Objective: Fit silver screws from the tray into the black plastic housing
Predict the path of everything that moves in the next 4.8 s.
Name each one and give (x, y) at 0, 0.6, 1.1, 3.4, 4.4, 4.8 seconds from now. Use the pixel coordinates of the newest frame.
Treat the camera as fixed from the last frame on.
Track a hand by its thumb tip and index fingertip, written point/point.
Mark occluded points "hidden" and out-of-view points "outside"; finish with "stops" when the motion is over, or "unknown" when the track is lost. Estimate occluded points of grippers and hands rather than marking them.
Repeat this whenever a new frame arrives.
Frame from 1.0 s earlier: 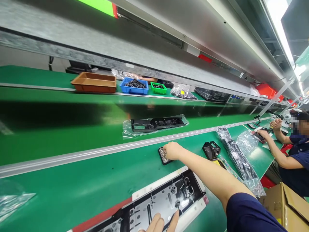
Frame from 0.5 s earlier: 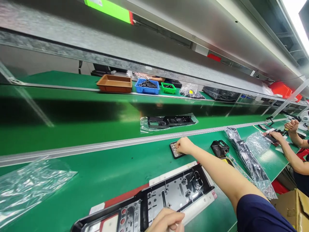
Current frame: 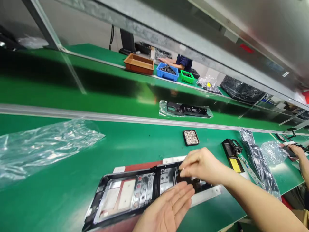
small silver screw: hidden (186, 211) hidden (197, 166) stops
small silver screw: hidden (180, 195) hidden hidden hidden (183, 221)
small silver screw: hidden (177, 206) hidden (181, 206) (190, 211) (193, 212)
right hand: (181, 170)/(180, 168) (198, 197)/(190, 198) (189, 203)/(184, 203) (207, 174)/(201, 169) (198, 204)/(195, 210) (207, 180)/(200, 179)

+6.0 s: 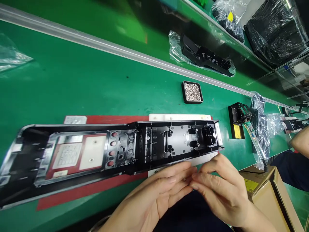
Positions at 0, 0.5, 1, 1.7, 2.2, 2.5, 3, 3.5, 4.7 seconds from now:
small silver screw: hidden hidden hidden hidden (156, 196) (156, 198) (164, 207) hidden (170, 133)
left hand: (174, 173)/(189, 162) (172, 184)/(186, 164) (158, 190)/(181, 173) (162, 181)/(181, 176) (161, 182)/(183, 175) (160, 184)/(183, 173) (161, 189)/(191, 174) (158, 197)/(187, 176) (161, 197)/(183, 187)
right hand: (199, 180)/(196, 179) (188, 187)/(181, 185) (182, 158)/(174, 159) (179, 149)/(172, 152) (185, 155)/(175, 152) (187, 157)/(177, 153) (174, 210)/(169, 209) (170, 212)/(166, 209) (180, 132)/(172, 132)

